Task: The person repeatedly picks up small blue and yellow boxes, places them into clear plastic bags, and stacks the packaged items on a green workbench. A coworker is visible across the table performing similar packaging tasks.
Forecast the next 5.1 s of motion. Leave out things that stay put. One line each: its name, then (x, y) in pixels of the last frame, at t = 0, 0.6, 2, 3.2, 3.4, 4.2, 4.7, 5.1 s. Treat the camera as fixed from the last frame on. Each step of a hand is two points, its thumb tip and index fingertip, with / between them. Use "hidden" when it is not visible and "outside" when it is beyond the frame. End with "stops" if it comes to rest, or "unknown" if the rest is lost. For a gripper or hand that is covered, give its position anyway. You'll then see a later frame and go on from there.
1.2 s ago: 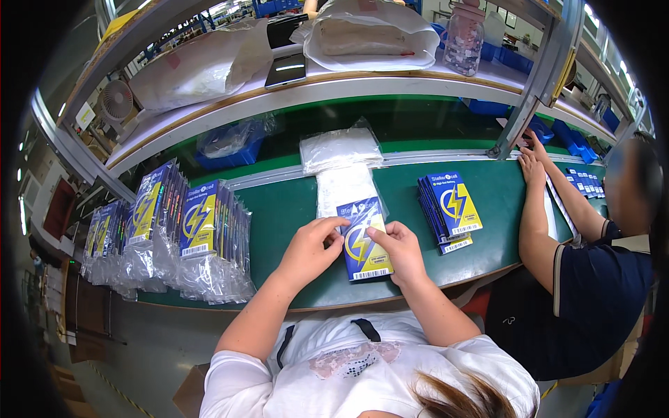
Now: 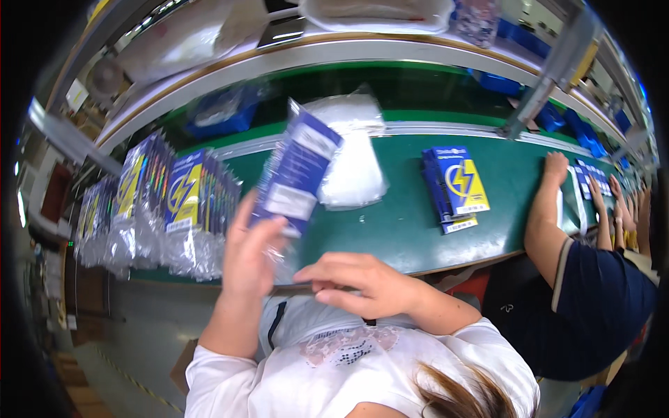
blue and yellow battery box: (299, 172) (186, 182) (183, 187) stops
blue and yellow battery box: (460, 181) (460, 181) (355, 229) (369, 250) (365, 231) (384, 215) (375, 213) (354, 226)
clear plastic bag: (296, 180) (186, 189) (183, 197) stops
clear plastic bag: (353, 169) (353, 169) (353, 169) (344, 169) (347, 166) (347, 161) (339, 164) (346, 186)
left hand: (277, 217)/(278, 186) (199, 203)/(189, 179) (327, 192)/(330, 184) (334, 194)/(335, 190) (336, 195)/(334, 191) (331, 186)/(333, 179) (330, 196)/(336, 184) (341, 209)/(340, 198)
right hand: (325, 293)/(304, 280) (368, 245)/(358, 231) (358, 213)/(342, 193) (372, 239)/(346, 211) (368, 218)/(355, 197) (384, 204)/(384, 181) (377, 205)/(378, 185) (363, 221)/(367, 226)

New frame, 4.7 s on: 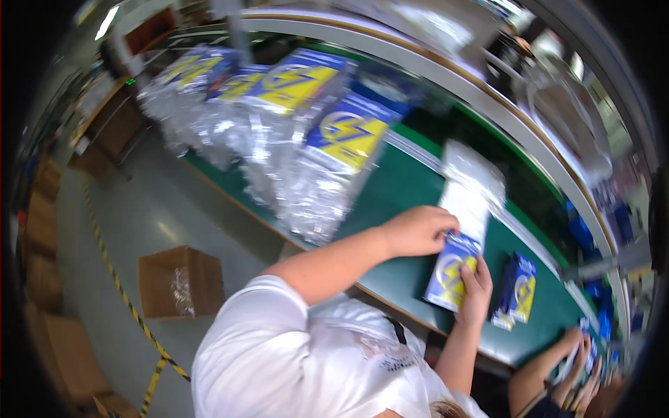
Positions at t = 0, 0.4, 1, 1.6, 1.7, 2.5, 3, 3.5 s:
blue and yellow battery box: (454, 272) (443, 276) (511, 309) (401, 114) (374, 113) (363, 121) stops
blue and yellow battery box: (522, 289) (522, 289) (522, 289) (522, 289) (522, 289) (516, 282) (509, 283) (458, 310)
clear plastic bag: (462, 217) (458, 240) (510, 312) (402, 114) (374, 115) (357, 135) stops
left hand: (443, 238)/(454, 233) (452, 258)/(452, 247) (471, 298)/(473, 301) (389, 166)/(413, 123) (376, 157)/(387, 120) (436, 241)/(444, 240) (448, 246)/(451, 245) (450, 250)/(452, 249)
right hand: (464, 268)/(470, 253) (456, 277)/(455, 283) (516, 316)/(525, 304) (447, 300)/(449, 287) (449, 297)/(449, 287) (507, 278)/(536, 271) (528, 280)/(513, 264) (465, 305)/(460, 273)

